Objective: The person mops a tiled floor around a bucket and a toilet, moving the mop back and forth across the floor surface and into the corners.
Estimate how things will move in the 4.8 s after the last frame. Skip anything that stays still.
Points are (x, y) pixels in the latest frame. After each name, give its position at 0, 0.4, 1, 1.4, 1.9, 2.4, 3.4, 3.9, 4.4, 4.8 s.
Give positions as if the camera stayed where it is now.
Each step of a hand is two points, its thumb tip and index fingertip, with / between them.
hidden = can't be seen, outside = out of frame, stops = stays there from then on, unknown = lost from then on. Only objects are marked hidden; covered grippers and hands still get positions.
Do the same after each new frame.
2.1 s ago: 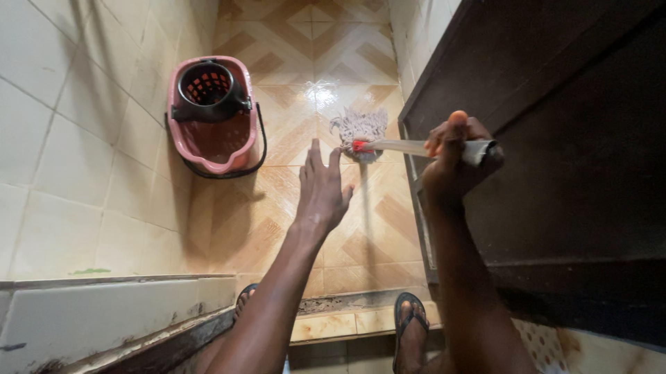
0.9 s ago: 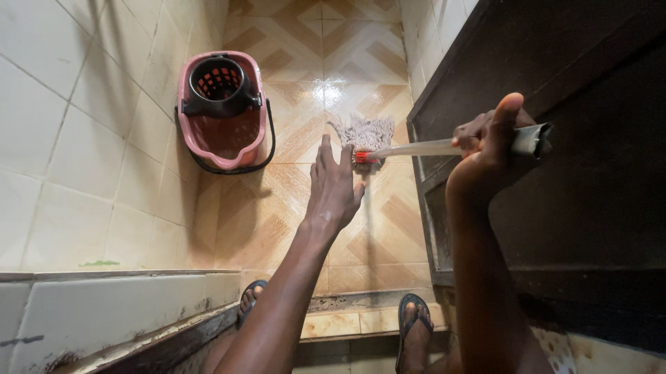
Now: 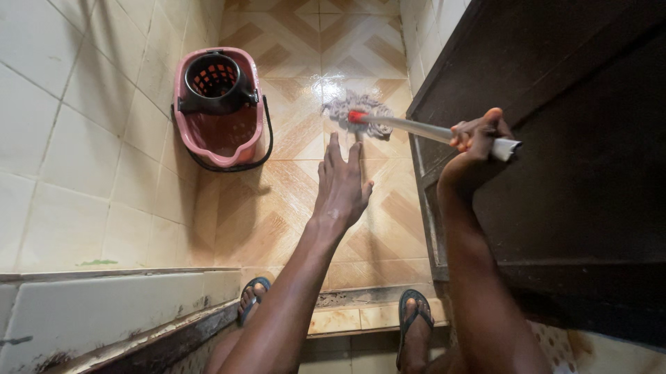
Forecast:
string mop with red hub and metal handle: (357, 117) (351, 91) (356, 91) (348, 110) (308, 96) (351, 93) (302, 101) (380, 113) (318, 94) (360, 93)
left hand: (371, 184)/(355, 143) (378, 172)/(355, 140) (379, 161)/(358, 158) (398, 167)/(383, 182) (371, 172)/(334, 173) (379, 170)/(377, 175) (375, 180)/(357, 176) (394, 184)/(387, 182) (395, 179)/(334, 180) (393, 177)/(386, 175)
right hand: (496, 117)/(472, 136) (418, 120)/(414, 126) (408, 141)/(402, 139) (374, 175)/(363, 185) (355, 177)/(343, 177) (364, 170)/(356, 172) (353, 178)/(344, 173) (373, 170)/(366, 165) (368, 182)/(363, 170) (361, 182)/(360, 175)

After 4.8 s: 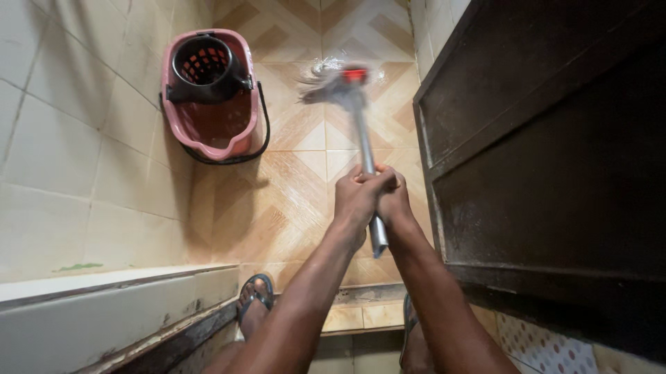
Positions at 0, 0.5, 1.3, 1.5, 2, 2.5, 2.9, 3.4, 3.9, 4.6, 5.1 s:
string mop with red hub and metal handle: (355, 77) (336, 86) (386, 100) (340, 86) (330, 81) (330, 78) (310, 82) (347, 75) (328, 76) (292, 86) (387, 81)
left hand: (392, 174)/(385, 171) (395, 174)/(339, 170) (398, 178)/(364, 169) (392, 184)/(362, 173) (372, 183)/(357, 173) (386, 178)/(341, 165) (370, 174)/(335, 163) (389, 176)/(358, 168) (381, 177)/(374, 178) (382, 174)/(364, 178) (396, 178)/(363, 162)
right hand: (358, 177)/(356, 169) (362, 175)/(360, 177) (381, 166)/(362, 167) (353, 170)/(350, 163) (347, 172)/(345, 171) (354, 170)/(349, 172) (343, 173)/(335, 175) (363, 170)/(350, 173) (352, 175)/(347, 179) (355, 176)/(350, 166) (378, 170)/(371, 176)

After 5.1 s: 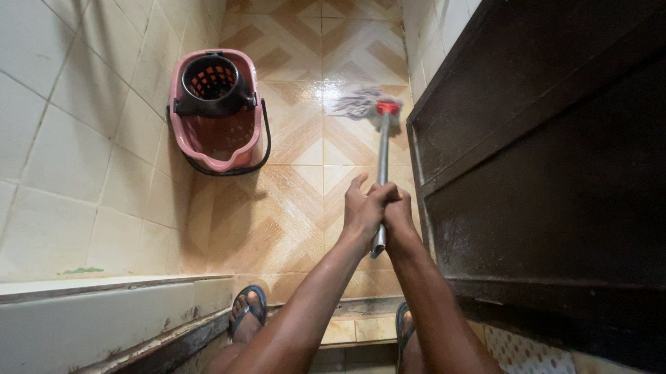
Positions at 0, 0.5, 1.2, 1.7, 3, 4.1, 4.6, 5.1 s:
string mop with red hub and metal handle: (387, 108) (298, 108) (368, 110) (319, 106) (371, 115) (385, 120) (328, 109) (382, 116)
left hand: (395, 195)/(363, 180) (377, 187)/(363, 193) (380, 188)/(337, 178) (372, 183)/(361, 182) (354, 183)/(352, 188) (388, 185)/(392, 192) (371, 179)/(369, 184) (392, 183)/(391, 190)
right hand: (378, 189)/(371, 194) (347, 188)/(343, 192) (371, 183)/(363, 183) (343, 184)/(336, 182) (335, 175)/(348, 178) (370, 182)/(363, 183) (340, 177)/(337, 181) (373, 182)/(367, 182)

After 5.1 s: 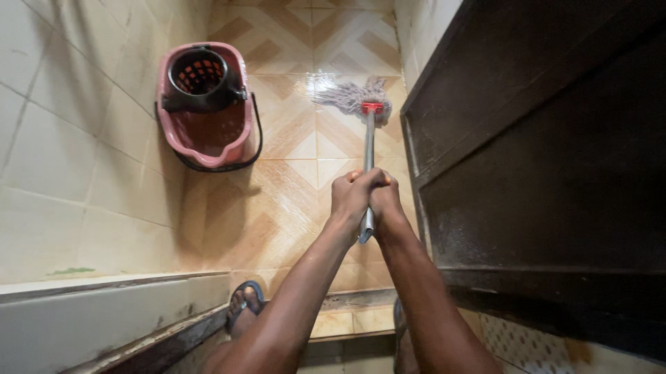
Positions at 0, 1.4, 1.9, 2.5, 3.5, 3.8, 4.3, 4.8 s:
string mop with red hub and metal handle: (371, 108) (310, 102) (344, 100) (292, 97) (314, 86) (275, 101) (385, 109) (296, 110)
left hand: (382, 175)/(382, 183) (368, 168)/(353, 183) (379, 166)/(374, 175) (368, 168)/(334, 169) (365, 172)/(333, 162) (353, 175)/(331, 172) (371, 176)/(352, 161) (338, 140)/(341, 142)
right hand: (365, 175)/(359, 176) (337, 170)/(334, 172) (352, 170)/(348, 171) (335, 166)/(332, 167) (340, 171)/(338, 163) (327, 173)/(319, 167) (357, 167)/(350, 168) (358, 149)/(344, 153)

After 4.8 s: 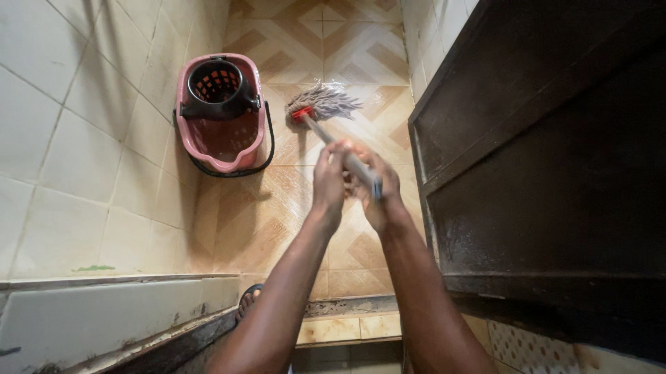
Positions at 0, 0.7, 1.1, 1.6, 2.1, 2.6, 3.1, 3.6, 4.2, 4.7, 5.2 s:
string mop with red hub and metal handle: (303, 114) (310, 121) (313, 131) (312, 123) (330, 129) (344, 130) (360, 120) (373, 134) (380, 137) (349, 148) (293, 113)
left hand: (343, 144)/(346, 146) (359, 171)/(347, 152) (355, 154)/(354, 164) (351, 160)/(350, 173) (373, 165)/(375, 161) (373, 156)/(386, 167) (377, 158)/(385, 157) (381, 158)/(391, 170) (401, 169)/(399, 176) (425, 183)/(420, 167) (360, 168)/(343, 158)
right hand: (362, 153)/(348, 157) (351, 147)/(340, 163) (340, 151)/(335, 177) (315, 159)/(325, 184) (339, 164)/(341, 192) (362, 157)/(353, 173) (361, 153)/(355, 167) (376, 154)/(370, 158) (388, 160)/(388, 186) (455, 156)/(426, 186) (342, 166)/(338, 183)

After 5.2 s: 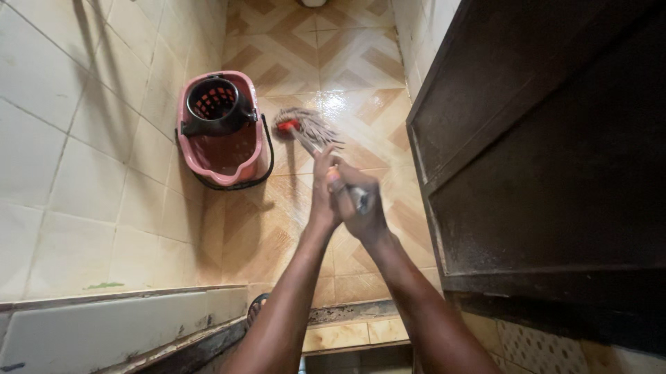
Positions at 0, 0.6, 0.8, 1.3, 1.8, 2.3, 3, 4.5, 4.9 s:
string mop with red hub and metal handle: (289, 126) (368, 157) (377, 135) (309, 140) (302, 126) (365, 122) (311, 136) (382, 151) (377, 126)
left hand: (359, 174)/(343, 165) (400, 162)/(416, 156) (398, 170)/(418, 175) (375, 176)/(372, 163) (365, 173)/(370, 159) (386, 154)/(383, 141) (363, 164)/(358, 166) (432, 175)/(430, 192) (426, 194)/(429, 166)
right hand: (339, 174)/(337, 191) (398, 155)/(388, 182) (400, 167)/(393, 185) (388, 158)/(378, 187) (337, 171)/(332, 178) (386, 159)/(380, 165) (344, 159)/(336, 174) (415, 161)/(408, 192) (439, 165)/(424, 188)

